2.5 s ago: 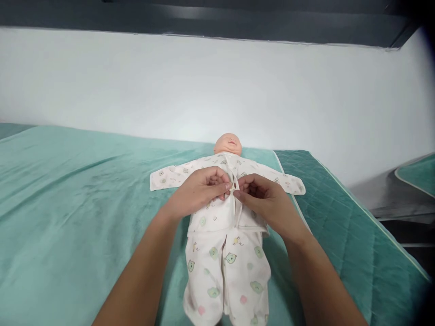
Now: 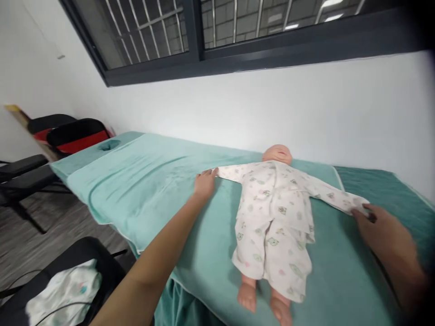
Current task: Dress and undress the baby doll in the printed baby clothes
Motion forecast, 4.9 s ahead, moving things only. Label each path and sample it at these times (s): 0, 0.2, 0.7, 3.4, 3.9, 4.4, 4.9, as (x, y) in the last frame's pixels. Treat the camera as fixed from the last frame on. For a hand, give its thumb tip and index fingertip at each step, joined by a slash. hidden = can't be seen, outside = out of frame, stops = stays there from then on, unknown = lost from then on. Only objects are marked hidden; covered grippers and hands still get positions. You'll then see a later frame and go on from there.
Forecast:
white baby garment with teal print: (65, 294) (65, 294) hidden (137, 280) (280, 284) (341, 278) (403, 272)
left hand: (212, 177)/(218, 169) (209, 174)/(216, 166) (236, 215)/(243, 206) (120, 311)/(82, 282) outside/(259, 265) (224, 273)/(229, 255) (234, 266)/(238, 264)

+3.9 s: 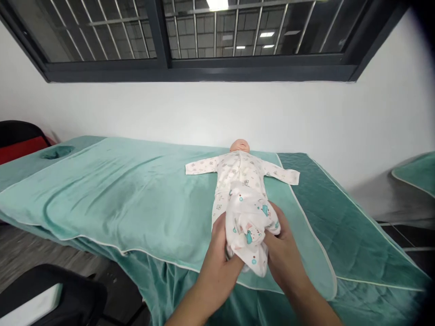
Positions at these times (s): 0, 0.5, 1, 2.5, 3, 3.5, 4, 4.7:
white baby pants with pastel print: (223, 205) (223, 205) (223, 205) (242, 212) (239, 219) stops
white baby garment with teal print: (249, 228) (281, 215) (309, 203) (317, 206) stops
left hand: (245, 244)/(233, 210) (211, 232)/(213, 219) (218, 229)/(220, 226) (240, 237)/(246, 236) (220, 167)/(222, 163) (238, 149)/(240, 151) (239, 150)/(240, 151) (238, 150)/(243, 149)

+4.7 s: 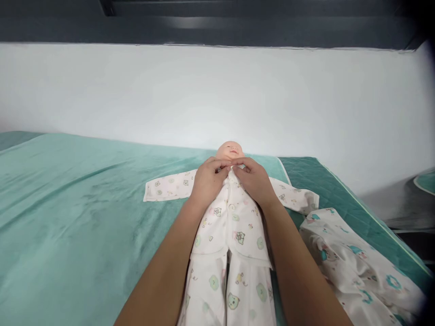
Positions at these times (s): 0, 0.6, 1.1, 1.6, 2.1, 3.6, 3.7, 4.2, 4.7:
white baby shirt with pastel print: (230, 206) (230, 205) (229, 208) (229, 208) (229, 208) (231, 215) stops
left hand: (227, 168)/(235, 165) (227, 172)/(231, 174) (228, 180)/(234, 179) (230, 184)/(232, 185) (229, 185)/(232, 187) (233, 209)/(233, 207) (236, 214)/(236, 210) (230, 211)/(232, 213) (231, 210)/(231, 211)
right hand: (237, 167)/(231, 165) (243, 163)/(240, 163) (238, 182)/(237, 185) (237, 184)/(236, 184) (238, 183)/(238, 185) (249, 178)/(250, 177) (247, 179)/(249, 179) (235, 210)/(242, 212) (237, 204)/(241, 210)

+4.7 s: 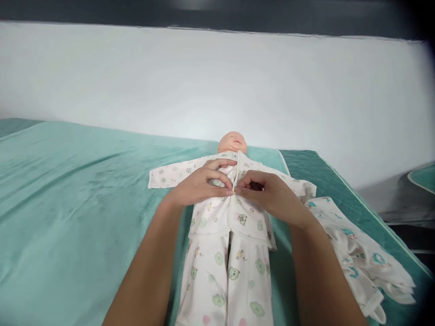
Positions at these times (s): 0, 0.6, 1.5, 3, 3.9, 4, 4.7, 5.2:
baby doll: (232, 189) (232, 189) (232, 189) (232, 189) (232, 189) (232, 189) (223, 188) (236, 181)
white baby shirt with pastel print: (231, 201) (232, 201) (206, 175) (189, 209) (190, 205) (190, 206) (190, 202) (198, 196)
left hand: (234, 193)/(233, 195) (234, 194)/(237, 188) (196, 153)/(194, 156) (195, 166)/(204, 159) (188, 164)/(194, 160) (188, 164)/(194, 160) (186, 165)/(190, 157) (176, 170)/(182, 159)
right hand: (239, 189)/(242, 194) (238, 187)/(242, 195) (254, 167)/(256, 169) (266, 187)/(259, 171) (262, 180)/(262, 164) (262, 176)/(260, 158) (196, 174)/(197, 168) (213, 156)/(208, 152)

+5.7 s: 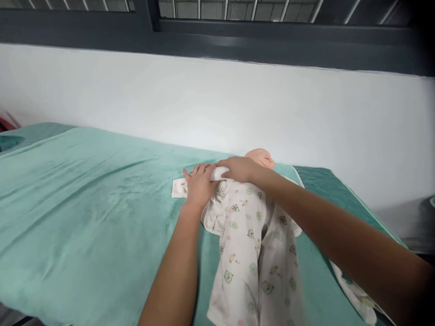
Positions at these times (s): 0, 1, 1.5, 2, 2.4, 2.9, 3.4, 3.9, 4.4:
baby doll: (250, 197) (255, 192) (239, 185) (235, 186) (228, 183) (224, 176) (236, 186) (243, 192) (243, 192)
white baby shirt with pastel print: (215, 212) (291, 213) (298, 218) (301, 217) (296, 213) (295, 211) (315, 214) stops
white baby pants with pastel print: (253, 251) (253, 251) (253, 251) (253, 251) (253, 251) (253, 251) (253, 251) (243, 241) (246, 257)
left hand: (213, 180)/(213, 164) (245, 176)/(254, 170) (290, 189)/(287, 187) (285, 191)/(282, 187) (277, 188)/(277, 179) (271, 180)/(272, 171) (274, 180)/(275, 174) (232, 185)/(233, 173) (227, 192)/(229, 194)
right hand: (224, 175)/(217, 168) (293, 186)/(289, 182) (293, 186)/(285, 189) (296, 185)/(287, 189) (303, 187)/(293, 187) (310, 187)/(300, 184) (293, 188)/(289, 176) (265, 189)/(258, 176) (278, 201)/(271, 199)

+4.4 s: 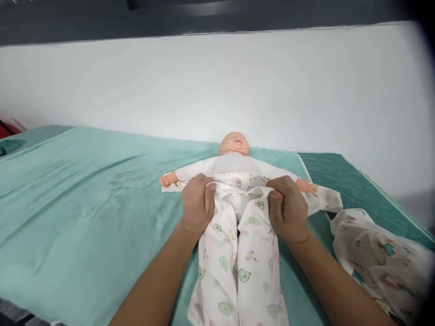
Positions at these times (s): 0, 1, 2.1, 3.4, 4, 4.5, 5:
white baby pants with pastel print: (238, 254) (239, 263) (241, 267) (240, 260) (239, 261) (238, 259) (239, 251)
left hand: (210, 183)/(215, 186) (226, 194)/(223, 194) (223, 199)/(217, 202) (203, 198)/(208, 199) (203, 212)/(211, 199) (206, 203)/(212, 195) (209, 194)/(215, 185)
right hand: (270, 191)/(262, 190) (239, 199)/(254, 196) (259, 199)/(266, 206) (268, 192)/(273, 203) (263, 190)/(252, 185) (264, 187)/(257, 178) unknown

